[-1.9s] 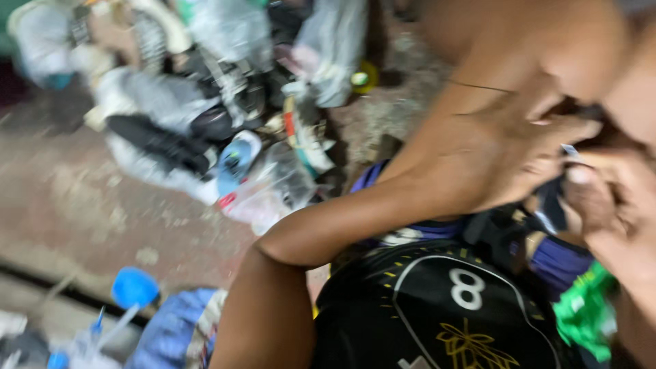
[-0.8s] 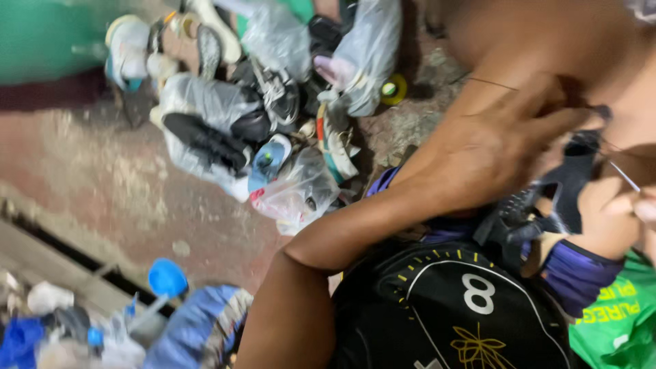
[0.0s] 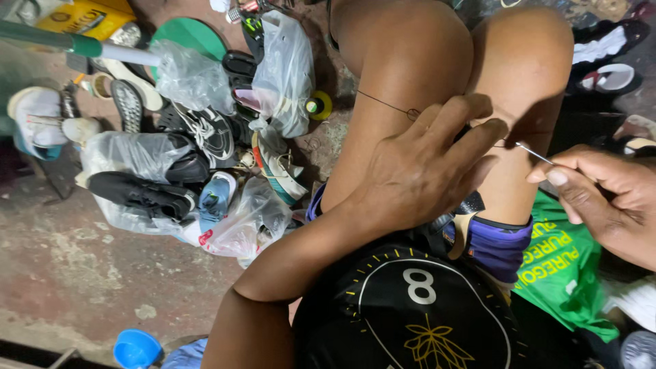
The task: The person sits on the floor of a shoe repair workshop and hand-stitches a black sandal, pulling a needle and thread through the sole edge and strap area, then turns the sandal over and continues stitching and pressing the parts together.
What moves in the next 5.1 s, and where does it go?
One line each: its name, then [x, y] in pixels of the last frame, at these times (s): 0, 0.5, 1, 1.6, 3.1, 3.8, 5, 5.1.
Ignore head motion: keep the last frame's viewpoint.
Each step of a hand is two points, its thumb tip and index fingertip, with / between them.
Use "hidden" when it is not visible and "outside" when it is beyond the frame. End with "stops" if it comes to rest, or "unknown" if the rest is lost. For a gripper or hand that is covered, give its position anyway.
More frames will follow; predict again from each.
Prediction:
black sandal: [458, 203] [449, 193] [447, 185] [458, 196] [447, 176] stops
stitching awl with yellowish handle: [541, 158] [508, 152] hidden hidden hidden [489, 137] [524, 147] [535, 151]
black thread: [395, 107] [363, 101] [341, 100] [364, 101] [315, 116] hidden [410, 105] [412, 111]
left hand: [486, 158]/[494, 128] [456, 141]/[458, 121] [459, 127]/[460, 91] [459, 111]/[458, 82] [428, 156]/[423, 111] [419, 117]/[407, 107] [404, 114]/[394, 104] [417, 119]/[404, 129]
right hand: [555, 178]/[532, 179] [531, 163]/[513, 154] [455, 150]/[450, 146] [462, 143]/[463, 145] [478, 156]/[502, 169] [438, 148]/[462, 117] [483, 153]/[500, 147] [495, 155]/[504, 156]

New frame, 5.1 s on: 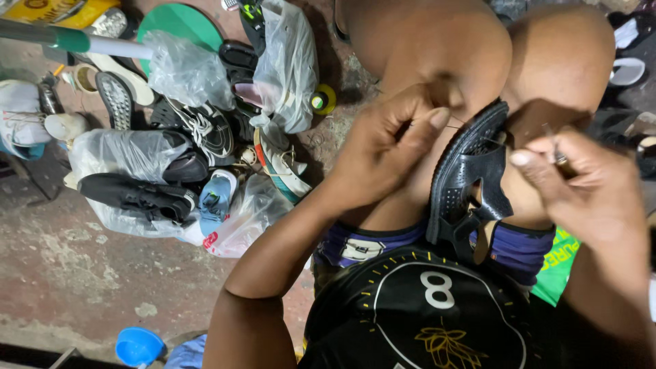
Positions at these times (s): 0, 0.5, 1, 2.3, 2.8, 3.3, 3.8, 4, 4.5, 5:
black sandal: [467, 176] [471, 176] [478, 167] [489, 186] [499, 203] [490, 201] [473, 188] [472, 190] [468, 188] [467, 192]
stitching awl with yellowish handle: [559, 154] [581, 163] hidden hidden [626, 174] [520, 166] [506, 168] [502, 169] [492, 163] [489, 163]
black thread: [453, 121] [514, 140] [514, 116] [541, 149] [571, 162] [392, 96] stops
left hand: [447, 124]/[432, 135] [467, 143]/[454, 114] [465, 138]/[446, 113] [478, 157]/[503, 96] [491, 168]/[518, 123] [487, 171]/[516, 119] [478, 175]/[483, 128] [477, 184]/[461, 138] [471, 193]/[452, 146] [469, 190]/[454, 152]
right hand: [516, 157]/[524, 158] [616, 140]/[596, 143] [551, 113]/[549, 127] outside [628, 206]/[629, 188] [533, 181]/[524, 152] [515, 179]/[505, 152] [509, 180]/[496, 154] [522, 172]/[501, 153] [502, 173]/[492, 160]

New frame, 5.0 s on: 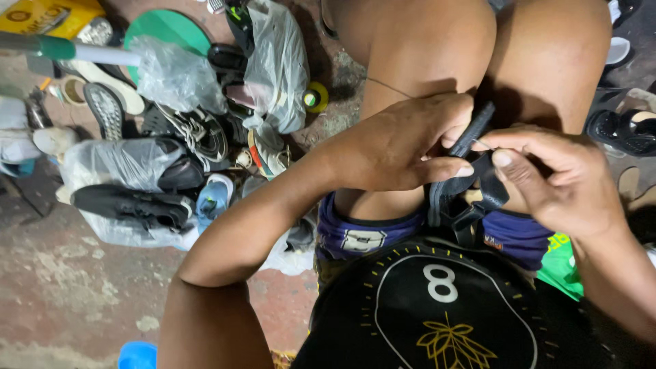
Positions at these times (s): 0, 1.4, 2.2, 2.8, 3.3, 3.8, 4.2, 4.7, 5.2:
black sandal: [466, 176] [450, 172] [459, 166] [454, 168] [446, 169] [442, 174] [444, 165] [455, 165] [485, 191]
stitching awl with yellowish handle: [486, 147] [464, 142] [470, 136] [466, 138] [460, 138] [455, 141] [470, 134] [485, 127] [533, 152]
black thread: [390, 87] [390, 87] [425, 129] [412, 132] [438, 124] [434, 122] [438, 117] [478, 125] [396, 119]
left hand: [468, 174]/[450, 137] [449, 181]/[453, 131] [386, 122]/[381, 111] [383, 134]/[387, 139] [423, 126]/[426, 115] [428, 134]/[420, 110] [436, 130]/[430, 110] [461, 141]/[447, 84] [497, 172]/[520, 128]
right hand: [500, 156]/[489, 143] [464, 141]/[472, 150] [485, 139]/[477, 133] [480, 139]/[471, 133] [467, 142]/[465, 143] [467, 145]/[463, 134] [456, 124]/[477, 145] [507, 134]/[526, 156] [540, 150]/[553, 164]

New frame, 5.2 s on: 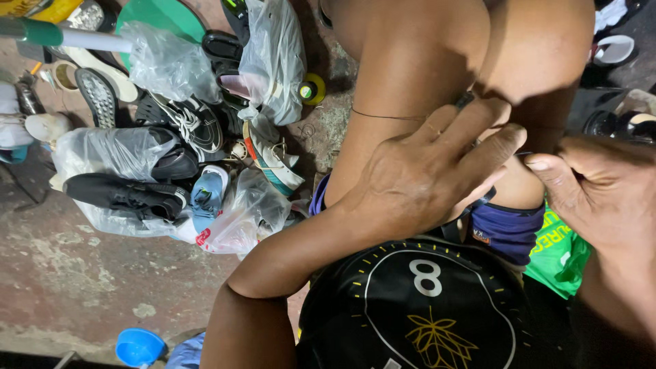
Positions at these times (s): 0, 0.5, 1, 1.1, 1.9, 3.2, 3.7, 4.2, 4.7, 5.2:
black sandal: [472, 195] [472, 186] [484, 193] [485, 194] [441, 171] [468, 161] [444, 164] [437, 167] [442, 168] [445, 162]
stitching awl with yellowish handle: [525, 155] [521, 134] [524, 134] [524, 135] [482, 152] [515, 156] [541, 149] [479, 140] [487, 144] [519, 147]
black thread: [390, 116] [497, 120] [512, 136] [512, 137] [473, 137] [501, 107] [491, 132] [421, 103] [435, 110] [556, 101]
left hand: [485, 176]/[509, 134] [472, 153]/[484, 133] [504, 157]/[526, 115] [503, 156]/[528, 115] [432, 125]/[429, 108] [484, 182]/[459, 68] [412, 148]/[409, 129] [411, 127]/[383, 124] [420, 124]/[420, 75] [422, 108]/[416, 94]
right hand: [531, 154]/[544, 168] [530, 135]/[564, 160] [531, 138]/[555, 156] [531, 136]/[549, 148] [461, 163]/[489, 111] [539, 156]/[538, 120] [517, 159]/[528, 107] [417, 140]/[453, 106] [425, 151]/[468, 92] [465, 160]/[508, 102]

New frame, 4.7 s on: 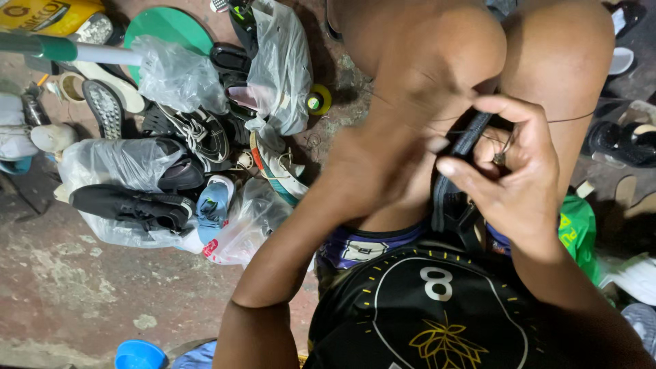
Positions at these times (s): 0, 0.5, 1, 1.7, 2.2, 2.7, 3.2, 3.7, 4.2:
black sandal: [456, 179] [457, 174] [469, 170] [473, 167] [487, 149] [494, 167] [510, 180] [512, 203] [517, 224]
stitching awl with yellowish handle: [500, 157] [529, 159] [586, 166] [572, 99] [601, 51] [576, 152] [600, 188] [583, 183] [551, 173]
black thread: [451, 125] [566, 118] [510, 138] [481, 124] [502, 109] [523, 95] [541, 119] [604, 139] [391, 80]
left hand: [437, 138]/[438, 94] [438, 124]/[433, 111] [456, 138]/[444, 122] [470, 150]/[436, 133] [472, 142]/[423, 122] [484, 151]/[471, 111] [488, 149]/[489, 118] [473, 156]/[481, 107] [478, 183]/[490, 136]
right hand: [439, 164]/[481, 108] [476, 171]/[519, 117] [610, 137]/[598, 137] [530, 87]/[536, 125] [543, 65]/[548, 99] [595, 99]/[586, 125] [652, 168]/[629, 166] outside [563, 189]/[557, 160]

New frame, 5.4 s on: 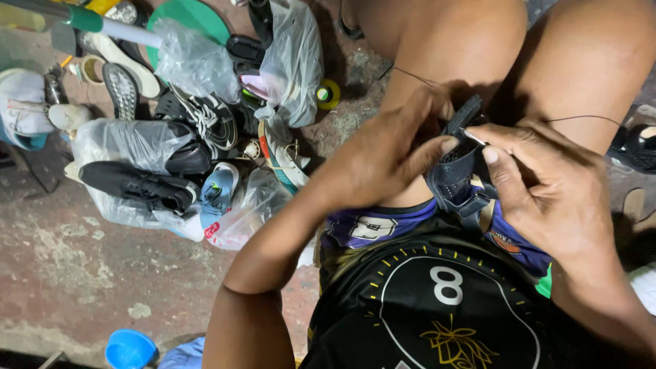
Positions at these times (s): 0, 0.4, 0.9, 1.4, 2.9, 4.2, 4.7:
black sandal: [459, 166] [462, 161] [455, 161] [447, 160] [454, 158] [447, 161] [449, 153]
stitching awl with yellowish handle: [479, 140] [480, 132] [473, 137] [461, 135] [468, 147] [464, 140] [460, 125]
black thread: [415, 77] [415, 77] [415, 77] [415, 77] [413, 111] [442, 128] [447, 124]
left hand: [456, 144]/[443, 112] [463, 154]/[452, 118] [449, 154]/[449, 122] [442, 149]/[445, 116] [353, 86]/[368, 95] [417, 138]/[417, 122] [433, 114]/[431, 91]
right hand: [491, 152]/[479, 127] [498, 138]/[486, 120] [480, 138]/[477, 139] [465, 131]/[468, 137] [483, 142]/[471, 139] [463, 142]/[467, 134] [462, 124]/[487, 152]

